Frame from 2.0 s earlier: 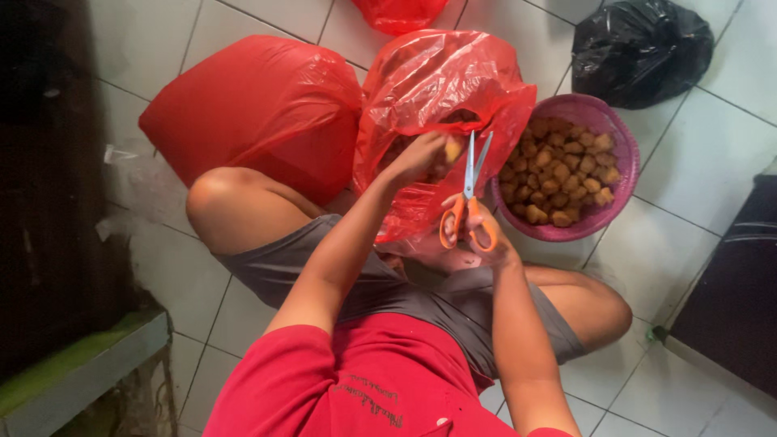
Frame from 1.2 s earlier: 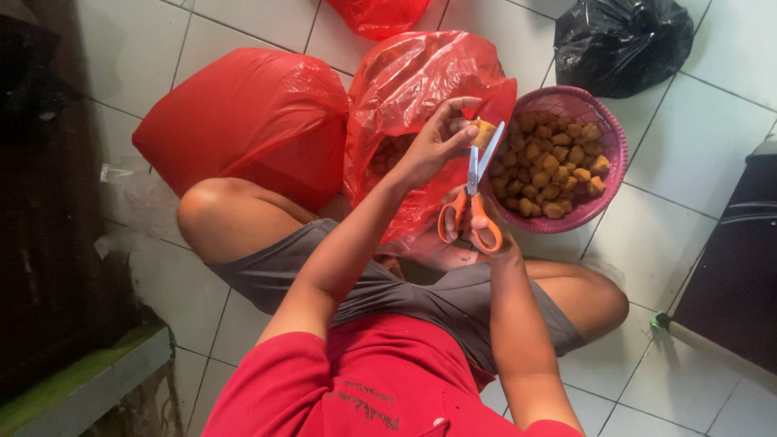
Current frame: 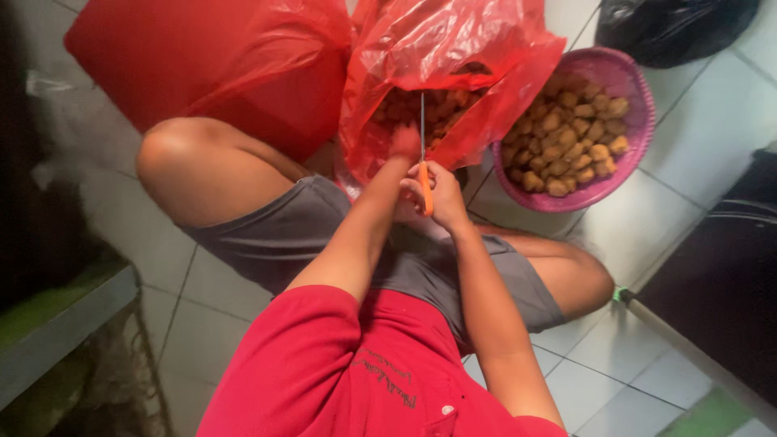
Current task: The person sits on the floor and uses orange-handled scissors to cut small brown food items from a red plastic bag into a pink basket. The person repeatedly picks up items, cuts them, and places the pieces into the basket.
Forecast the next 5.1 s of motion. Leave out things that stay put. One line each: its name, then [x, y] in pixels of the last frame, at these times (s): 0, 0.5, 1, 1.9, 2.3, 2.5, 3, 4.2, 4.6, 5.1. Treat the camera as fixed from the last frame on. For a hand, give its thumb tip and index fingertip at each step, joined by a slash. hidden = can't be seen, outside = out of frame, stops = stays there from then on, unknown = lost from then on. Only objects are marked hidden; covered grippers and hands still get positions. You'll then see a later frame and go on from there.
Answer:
orange-handled scissors: [424, 161] [486, 183] [511, 216] [586, 202] [490, 176] [422, 167] [443, 163] [595, 221] [523, 163] [433, 139]
brown fried tofu piece: hidden [469, 139] [533, 111] [615, 165] hidden hidden hidden hidden hidden hidden
left hand: [423, 137]/[418, 127] [474, 132]/[463, 130] [526, 108]/[535, 103] [602, 183]/[602, 145] [453, 125]/[452, 122] [402, 127]/[407, 109] [418, 123]/[422, 113] [624, 178]/[636, 146] [505, 114]/[503, 103] [424, 110]/[426, 100]
right hand: [404, 183]/[411, 176] [475, 207]/[464, 190] [529, 263]/[476, 218] [575, 200]/[569, 193] [478, 181]/[474, 180] [401, 187]/[410, 181] [422, 182]/[426, 177] [582, 235]/[567, 221] [503, 178]/[498, 172] [410, 162]/[422, 154]

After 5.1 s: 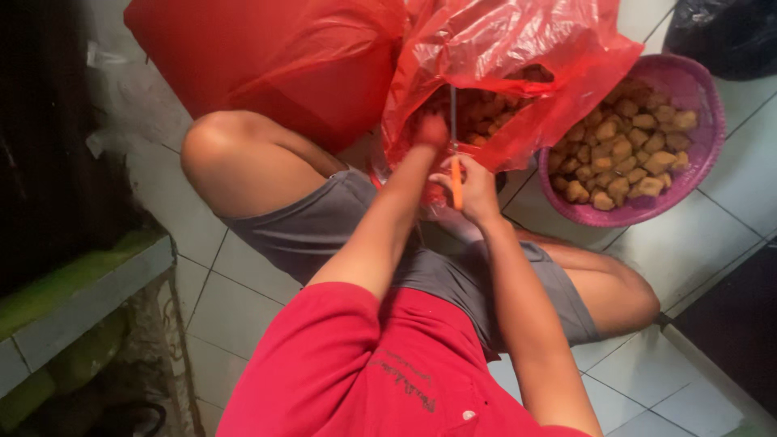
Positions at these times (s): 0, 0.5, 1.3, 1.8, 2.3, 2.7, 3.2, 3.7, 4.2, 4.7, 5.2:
orange-handled scissors: [455, 155] [493, 165] [510, 202] [489, 222] [491, 221] [489, 216] [492, 212] [516, 257] [525, 283] [553, 253] [559, 259]
brown fried tofu piece: hidden hidden hidden hidden hidden hidden hidden [565, 142] [578, 172] [542, 160] hidden
left hand: [446, 114]/[447, 104] [458, 116]/[451, 107] [484, 146]/[480, 146] [487, 153]/[484, 149] [475, 160]/[472, 159] [467, 147]/[466, 142] [484, 151]/[488, 152] [549, 142]/[565, 129] [561, 179]/[577, 166] [535, 161]/[538, 158] [500, 165]/[502, 165]
right hand: [430, 178]/[443, 170] [466, 179]/[473, 173] [484, 218]/[488, 205] [465, 243]/[471, 229] [468, 241]/[471, 230] [468, 232]/[469, 224] [473, 228]/[474, 219] [510, 302]/[486, 245] [535, 344]/[486, 267] [523, 283]/[518, 248] [544, 297]/[527, 251]

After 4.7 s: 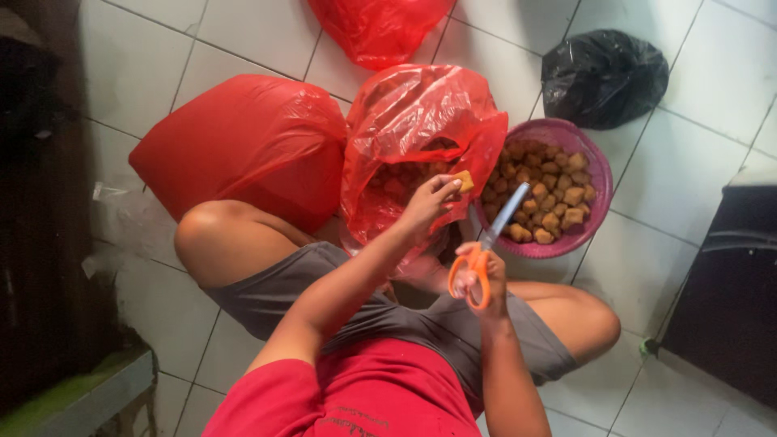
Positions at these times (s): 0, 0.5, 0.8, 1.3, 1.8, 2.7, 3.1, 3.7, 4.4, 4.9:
orange-handled scissors: [486, 244] [491, 247] [484, 233] [472, 232] [465, 235] [489, 247] [488, 219] [391, 218] [424, 238] [537, 223]
brown fried tofu piece: hidden hidden hidden hidden hidden hidden hidden hidden [417, 175] [548, 184]
left hand: [456, 182]/[461, 182] [440, 200]/[444, 203] [405, 201]/[391, 180] [420, 211]/[409, 183] [409, 196]/[406, 177] [499, 198]/[508, 179] [465, 180]/[473, 179] [383, 204]/[381, 199] [412, 173]/[420, 176] [546, 193]/[549, 179]
right hand: [468, 273]/[461, 251] [486, 279]/[467, 251] [472, 258]/[462, 237] [460, 256]/[451, 238] [452, 257]/[444, 239] [473, 266]/[467, 255] [476, 229]/[468, 225] [377, 239]/[383, 233] [439, 256]/[409, 254] [521, 238]/[508, 229]

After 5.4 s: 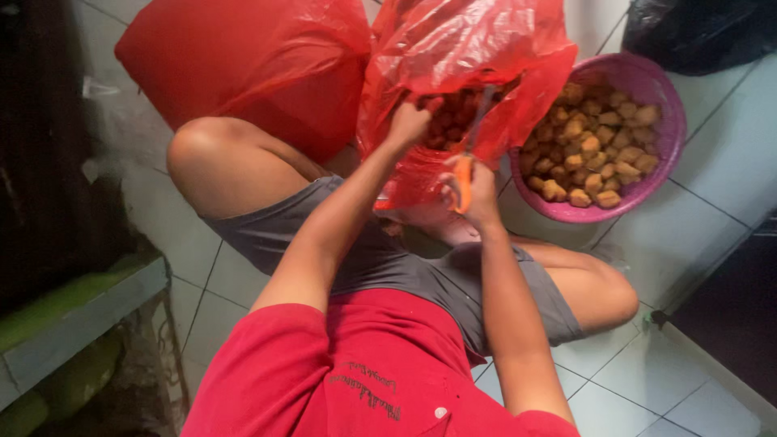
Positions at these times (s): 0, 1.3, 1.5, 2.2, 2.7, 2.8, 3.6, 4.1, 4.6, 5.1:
orange-handled scissors: [467, 154] [469, 179] [473, 181] [589, 181] [434, 160] [408, 162] [439, 169] [482, 184] [505, 207] [504, 195]
brown fried tofu piece: hidden [483, 90] [485, 104] [611, 144] hidden hidden hidden hidden hidden hidden
brown fried tofu piece: hidden hidden hidden hidden hidden hidden hidden [482, 73] [527, 125] [525, 138]
left hand: [440, 102]/[434, 94] [470, 89]/[483, 77] [476, 107]/[488, 89] [596, 144]/[609, 128] [426, 96]/[426, 98] [431, 130]/[425, 134] [440, 109]/[431, 120] [469, 75]/[484, 85] [523, 120]/[532, 121] [529, 137]/[534, 143]
right hand: [444, 175]/[448, 168] [481, 209]/[444, 188] [482, 213]/[448, 190] [566, 191]/[547, 180] [426, 170]/[421, 168] [392, 186]/[398, 178] [416, 190]/[420, 183] [497, 229]/[450, 191] [524, 251]/[468, 216] [493, 233]/[474, 207]

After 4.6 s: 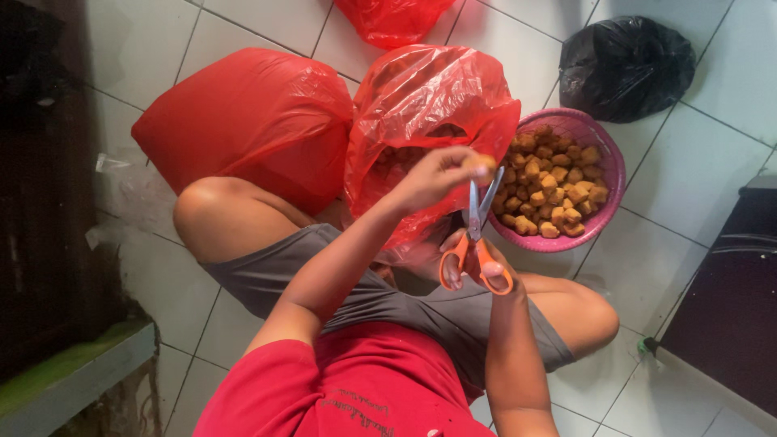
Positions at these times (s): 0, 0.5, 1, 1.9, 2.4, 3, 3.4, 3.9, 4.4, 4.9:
orange-handled scissors: [475, 233] [476, 228] [586, 252] [429, 210] [430, 214] [422, 218] [425, 214] [454, 246] [481, 260] [490, 253]
brown fried tofu piece: [484, 168] [486, 179] [599, 202] hidden hidden hidden hidden hidden hidden hidden
brown fried tofu piece: hidden hidden hidden hidden hidden hidden hidden [460, 154] [492, 178] [509, 219]
left hand: [480, 163]/[488, 165] [489, 178]/[495, 184] [598, 209]/[597, 203] [419, 186]/[402, 173] [414, 185]/[403, 166] [420, 162]/[412, 162] [425, 159]/[422, 165] [450, 153]/[469, 140] [492, 179]/[502, 136] [502, 225]/[523, 170]
right hand: [495, 268]/[446, 245] [470, 262]/[452, 243] [571, 260]/[557, 254] [411, 222]/[413, 220] [410, 227]/[413, 225] [405, 230]/[406, 228] [409, 227]/[409, 223] [465, 288]/[423, 255] [499, 311]/[449, 267] [474, 273]/[468, 263]

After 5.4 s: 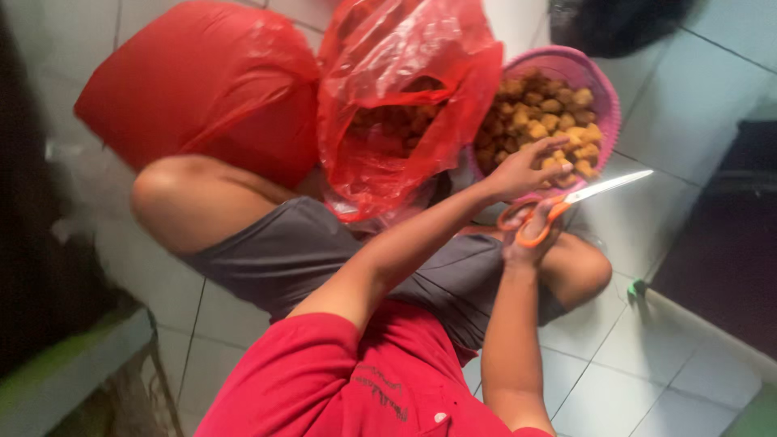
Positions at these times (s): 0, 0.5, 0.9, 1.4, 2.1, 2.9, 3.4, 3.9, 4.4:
orange-handled scissors: [566, 200] [425, 157] [437, 172] [444, 187] [571, 173] [419, 138] [441, 179] [460, 181] [560, 167]
brown fried tofu piece: hidden hidden hidden [450, 107] [599, 128] hidden hidden hidden hidden
brown fried tofu piece: hidden hidden hidden hidden hidden hidden [433, 100] [467, 128] hidden
left hand: [565, 167]/[568, 140] [398, 116]/[392, 122] [409, 115]/[404, 117] [443, 104]/[457, 105] [586, 142]/[585, 123] [420, 90]/[409, 86] [430, 105]/[436, 101] [460, 134]/[464, 137] [558, 137]/[556, 115]
right hand: [550, 201]/[543, 197] [402, 178]/[407, 171] [428, 194]/[420, 186] [467, 224]/[422, 208] [555, 184]/[542, 182] [402, 162]/[407, 155] [455, 211]/[420, 196] [456, 215]/[441, 199] [551, 183]/[536, 171]

